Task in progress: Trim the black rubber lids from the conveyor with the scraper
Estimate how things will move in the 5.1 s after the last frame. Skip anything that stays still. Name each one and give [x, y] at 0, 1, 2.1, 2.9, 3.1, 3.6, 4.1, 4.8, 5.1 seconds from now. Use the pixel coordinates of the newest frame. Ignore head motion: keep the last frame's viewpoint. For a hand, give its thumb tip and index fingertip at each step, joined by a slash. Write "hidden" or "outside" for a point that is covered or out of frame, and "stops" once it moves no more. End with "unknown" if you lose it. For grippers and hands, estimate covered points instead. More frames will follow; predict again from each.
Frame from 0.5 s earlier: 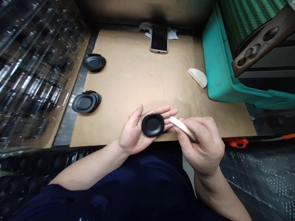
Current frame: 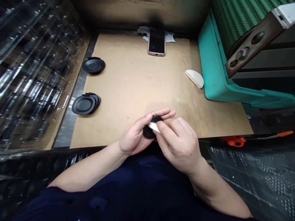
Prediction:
black oval rubber lid: [151, 128] [152, 126] [151, 126] [148, 126] [153, 129] [155, 133] [126, 119] [90, 61] [95, 60]
white half-round scraper: [155, 128] [166, 127] [149, 133] [168, 142] [184, 123] [181, 123] stops
left hand: [151, 112]/[169, 110] [150, 112]/[167, 110] [141, 107]/[167, 116] [140, 109]/[163, 110] [150, 122]/[159, 104] [161, 139]/[162, 121] [135, 122]/[130, 103] [104, 69]/[88, 61] [107, 66]/[88, 63]
right hand: [160, 130]/[157, 126] [167, 127]/[164, 126] [151, 137]/[148, 131] [166, 144]/[160, 137] [181, 120]/[182, 118] [179, 118]/[179, 116] [178, 120]/[178, 117] [179, 119]/[178, 118] [179, 117]/[177, 118]

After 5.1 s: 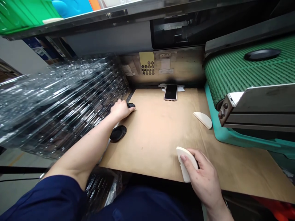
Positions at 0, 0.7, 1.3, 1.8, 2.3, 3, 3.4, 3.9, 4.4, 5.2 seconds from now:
black oval rubber lid: [130, 106] [124, 113] [120, 132] hidden hidden hidden [114, 133] stops
white half-round scraper: [186, 163] [185, 163] [184, 163] [186, 161] [188, 161] [198, 159] [176, 172] [158, 157] [161, 158] [150, 165]
black oval rubber lid: [262, 55] [262, 55] [262, 55] [262, 55] [262, 55] [183, 109] [165, 153] [155, 158] [154, 157] [154, 155]
left hand: [136, 108]/[126, 105] [131, 114]/[123, 106] [126, 131]/[119, 121] [166, 109]/[164, 91] [250, 58]/[237, 44] [186, 117]/[187, 98] [161, 146]/[172, 139] [155, 146]/[170, 145] [152, 147]/[166, 145] [145, 137]/[162, 150]
right hand: [183, 155]/[183, 155] [183, 156]/[183, 155] [179, 154]/[181, 155] [184, 152]/[183, 153] [186, 155]/[185, 155] [199, 153]/[196, 151] [176, 172]/[173, 163] [161, 163]/[159, 154] [159, 163]/[158, 160] [153, 166]/[151, 162]

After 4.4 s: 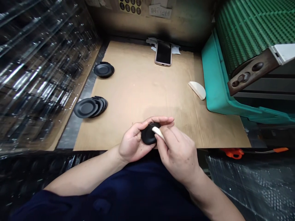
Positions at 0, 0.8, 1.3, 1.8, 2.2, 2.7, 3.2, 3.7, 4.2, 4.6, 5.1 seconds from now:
white half-round scraper: [159, 133] [147, 142] [151, 142] [149, 135] [158, 136] [161, 135] [151, 150] [160, 128] [161, 130] [154, 134] [159, 130]
left hand: [147, 122]/[165, 119] [137, 112]/[162, 125] [134, 112]/[161, 124] [135, 113]/[164, 125] [147, 119]/[162, 118] [149, 117]/[168, 119] [144, 114]/[164, 119] [148, 119]/[166, 118] stops
right hand: [157, 138]/[154, 135] [151, 143]/[147, 139] [152, 145]/[150, 144] [151, 139]/[148, 139] [159, 139]/[157, 136] [164, 136]/[163, 138] [154, 151]/[151, 145] [163, 132]/[161, 125] [163, 132]/[160, 125] [160, 136]/[156, 133] [162, 136]/[159, 138]

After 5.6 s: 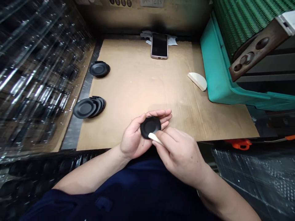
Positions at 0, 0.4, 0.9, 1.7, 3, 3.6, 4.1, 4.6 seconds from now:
white half-round scraper: [155, 138] [150, 140] [150, 141] [176, 142] [148, 140] [153, 134] [154, 124] [159, 124]
left hand: [145, 113]/[164, 113] [146, 112]/[160, 116] [147, 112]/[160, 116] [134, 107]/[161, 109] [140, 111]/[164, 117] [140, 110]/[165, 117] [147, 114]/[165, 115] [148, 114]/[165, 115]
right hand: [158, 137]/[154, 138] [156, 144]/[151, 145] [156, 145]/[151, 147] [172, 142]/[168, 138] [153, 139]/[151, 137] [156, 139]/[153, 135] [159, 129]/[157, 129] [162, 127]/[158, 125]

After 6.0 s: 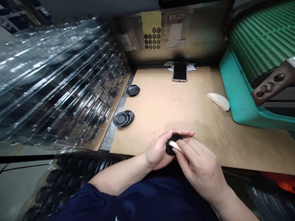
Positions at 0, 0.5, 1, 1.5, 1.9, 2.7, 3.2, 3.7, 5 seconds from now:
white half-round scraper: [176, 146] [180, 143] [191, 148] [200, 135] [211, 140] [211, 140] [204, 135] [224, 143] [214, 138]
left hand: [173, 130]/[190, 134] [173, 130]/[190, 134] [164, 124]/[183, 129] [164, 124]/[186, 132] [169, 127]/[190, 141] [170, 128]/[190, 140] [167, 126]/[192, 137] [169, 128]/[192, 133] [166, 131]/[184, 135]
right hand: [179, 149]/[175, 146] [180, 148]/[178, 143] [187, 150]/[185, 141] [200, 138]/[199, 130] [174, 139]/[177, 136] [182, 141]/[177, 136] [202, 142]/[199, 131] [232, 147]/[226, 129] [193, 148]/[193, 139]

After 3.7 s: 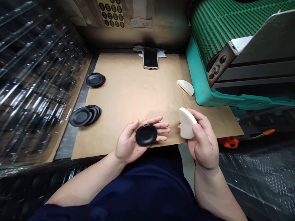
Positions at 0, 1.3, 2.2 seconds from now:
white half-round scraper: [187, 123] [179, 120] [179, 120]
left hand: [140, 118]/[162, 119] [137, 121]/[154, 122] [139, 120]/[156, 119]
right hand: [193, 126]/[189, 111] [164, 133]/[163, 124] [182, 150]/[182, 152]

